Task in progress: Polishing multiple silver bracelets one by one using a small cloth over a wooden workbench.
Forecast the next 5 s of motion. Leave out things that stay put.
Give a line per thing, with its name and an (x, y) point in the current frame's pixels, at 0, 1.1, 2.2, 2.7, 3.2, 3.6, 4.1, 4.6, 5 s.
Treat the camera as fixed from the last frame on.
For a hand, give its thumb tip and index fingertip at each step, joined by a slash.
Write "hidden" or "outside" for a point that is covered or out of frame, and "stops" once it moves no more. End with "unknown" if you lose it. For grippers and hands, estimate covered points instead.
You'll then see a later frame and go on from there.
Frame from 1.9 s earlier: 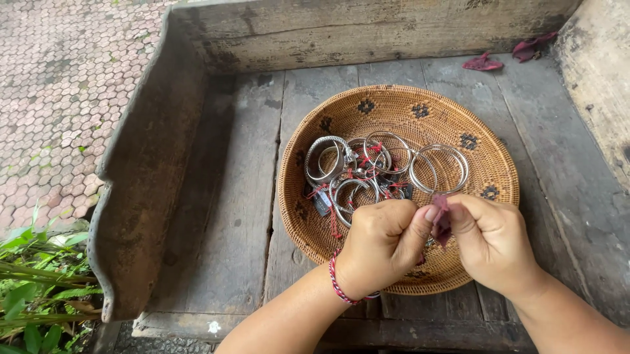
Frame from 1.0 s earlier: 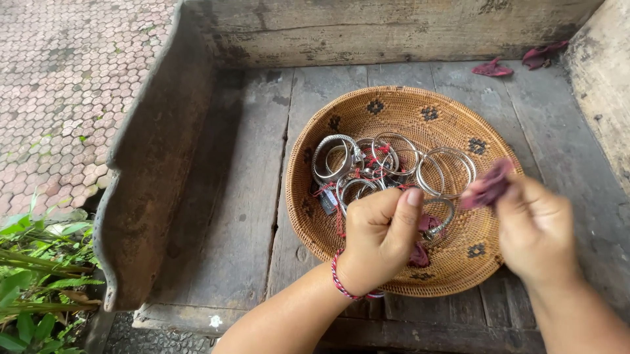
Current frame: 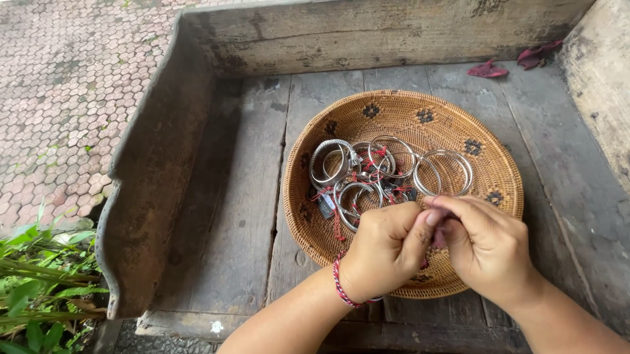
small maroon polishing cloth: (439, 224) (444, 232) (436, 223) (437, 214) (438, 228) (464, 185) (438, 224) (439, 226) (437, 229)
twisted silver bracelet with ornate ends: hidden (428, 226) (421, 226) (423, 226) (427, 226) (406, 203) (433, 227) (431, 223) (426, 224)
left hand: (434, 217)/(435, 240) (416, 204)/(401, 234) (418, 202)/(394, 234) (421, 203)/(409, 233) (423, 206)/(400, 237) (387, 180)/(368, 216) (422, 207)/(397, 240) (425, 209)/(407, 239) (419, 202)/(396, 234)
right hand: (446, 217)/(434, 201) (450, 236)/(429, 225) (448, 229)/(436, 230) (427, 225)/(424, 220) (437, 243)/(437, 247) (481, 192)/(460, 212) (433, 240)/(428, 237) (422, 239)/(423, 232) (430, 245)/(425, 237)

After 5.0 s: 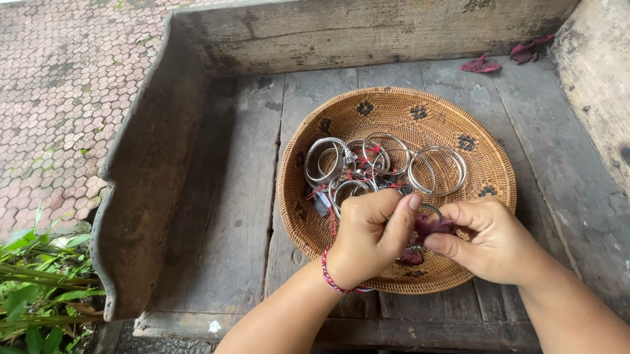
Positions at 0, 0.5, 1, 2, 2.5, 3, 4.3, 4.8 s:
small maroon polishing cloth: (433, 227) (442, 241) (470, 193) (427, 211) (442, 217) (447, 214) (421, 199) (416, 197)
twisted silver bracelet with ornate ends: (421, 222) (424, 225) (409, 212) (415, 216) hidden hidden hidden hidden
left hand: (413, 201)/(392, 232) (414, 204)/(393, 233) (398, 190)/(372, 224) (406, 197)/(386, 230) (428, 213)/(410, 240) (432, 219)/(405, 244) (433, 219)/(415, 246) (420, 207)/(407, 237)
right hand: (426, 243)/(421, 235) (437, 241)/(441, 255) (473, 205)/(457, 177) (420, 218)/(412, 216) (435, 221)/(413, 203) (455, 221)/(427, 219) (433, 224)/(426, 202) (439, 229)/(423, 192)

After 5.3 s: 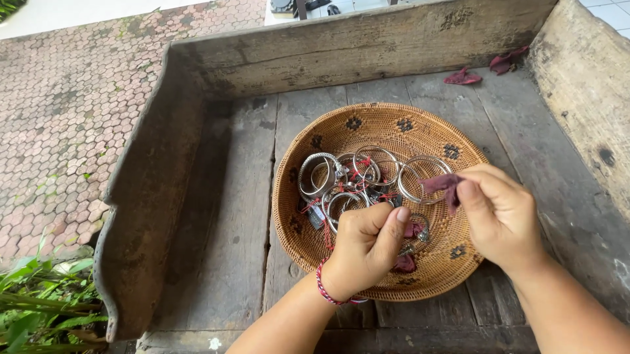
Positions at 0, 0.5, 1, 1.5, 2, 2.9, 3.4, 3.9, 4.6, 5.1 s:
small maroon polishing cloth: (445, 187) (437, 189) (412, 215) (411, 213) (417, 228) (423, 210) (421, 206) (416, 208) (430, 196) (415, 210)
left hand: (404, 214)/(398, 243) (398, 211)/(379, 243) (393, 210)/(379, 243) (397, 217)/(380, 244) (391, 212)/(371, 243) (393, 210)/(381, 237) (410, 223)/(386, 248) (416, 226)/(399, 244) (400, 212)/(383, 242) (413, 226)/(398, 246)
right hand: (462, 183)/(434, 182) (450, 182)/(427, 188) (418, 220)/(413, 216) (410, 224)/(405, 223) (429, 234)/(425, 242) (439, 225)/(409, 202) (437, 207)/(429, 212) (430, 210)/(418, 218) (446, 207)/(424, 195) (427, 215)/(411, 211)

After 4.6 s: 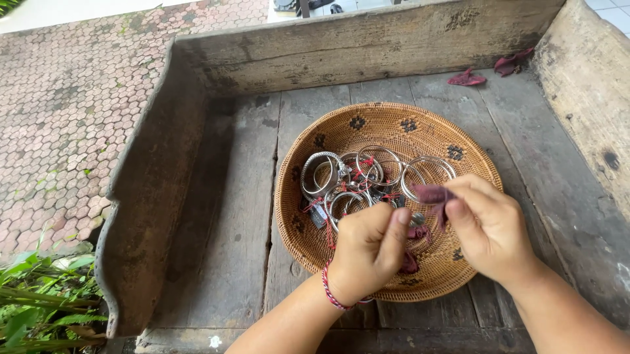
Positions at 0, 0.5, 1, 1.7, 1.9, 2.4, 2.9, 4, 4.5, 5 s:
small maroon polishing cloth: (434, 198) (419, 212) (419, 216) (434, 196) (411, 212) (441, 209) (424, 231) (437, 220) (449, 202) (426, 231)
twisted silver bracelet with ornate ends: (413, 224) hidden hidden (421, 231) (422, 232) (424, 234) hidden (411, 226) (414, 234) (414, 228)
left hand: (405, 214)/(386, 244) (417, 228)/(401, 248) (420, 229)/(401, 247) (415, 226)/(389, 253) (407, 215)/(390, 244) (418, 228)/(394, 254) (413, 221)/(400, 247) (400, 210)/(379, 242) (407, 211)/(400, 244) (413, 214)/(393, 244)
right hand: (451, 209)/(428, 197) (431, 217)/(414, 213) (429, 222)/(423, 231) (447, 200)/(438, 208) (424, 224)/(413, 204) (454, 211)/(433, 214) (426, 230)/(413, 226) (438, 228)/(418, 206) (449, 197)/(433, 202) (422, 220)/(429, 250)

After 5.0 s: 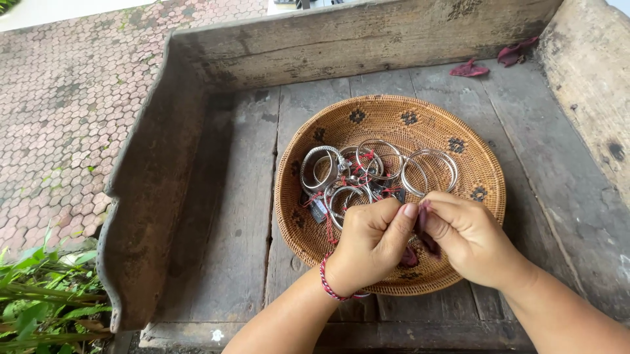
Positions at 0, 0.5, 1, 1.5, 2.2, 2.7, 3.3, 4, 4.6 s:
small maroon polishing cloth: (425, 226) (417, 206) (432, 238) (427, 218) (418, 219) (441, 200) (435, 199) (466, 175) (445, 191)
twisted silver bracelet with ornate ends: (413, 224) (413, 218) hidden hidden (412, 219) (430, 212) (434, 223) (437, 199) (425, 210)
left hand: (412, 209)/(392, 240) (406, 205)/(385, 237) (417, 221)/(397, 246) (416, 217)/(397, 244) (402, 205)/(384, 235) (417, 216)/(408, 230) (420, 215)/(412, 236) (433, 224)/(438, 219) (410, 212)/(418, 228)
right hand: (421, 215)/(428, 245) (421, 226)/(416, 210) (424, 216)/(422, 235) (428, 211)/(409, 202) (428, 219)/(405, 201) (454, 189)/(434, 184) (448, 192)/(430, 186) (463, 187)/(456, 173) (448, 203)/(431, 181)

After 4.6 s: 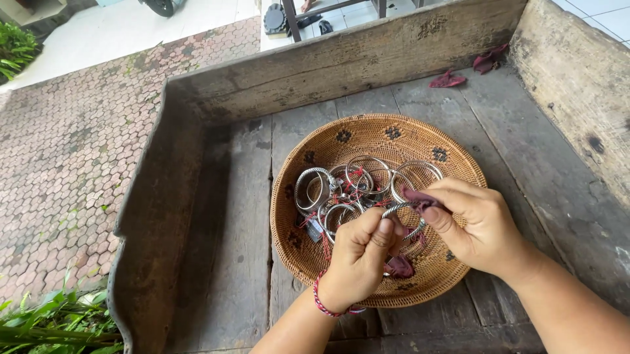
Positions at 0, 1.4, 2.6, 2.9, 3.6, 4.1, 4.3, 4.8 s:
small maroon polishing cloth: (421, 201) (417, 216) (423, 223) (395, 238) (402, 265) (427, 204) (397, 235) (408, 248)
twisted silver bracelet with ornate ends: (404, 220) (402, 222) (385, 220) (382, 218) (392, 226) (395, 228) (380, 220) (395, 227)
left hand: (388, 224)/(401, 238) (386, 219)/(397, 239) (377, 216)/(387, 179) (379, 226)/(386, 185) (401, 251)/(401, 193) (400, 253)/(395, 184) (387, 244)/(383, 182) (404, 256)/(407, 197)
right hand: (424, 212)/(409, 192) (427, 216)/(434, 226) (427, 235)/(410, 227) (395, 252)/(397, 234) (406, 260)/(391, 252) (435, 221)/(438, 196) (428, 260)/(401, 244) (409, 255)/(406, 258)

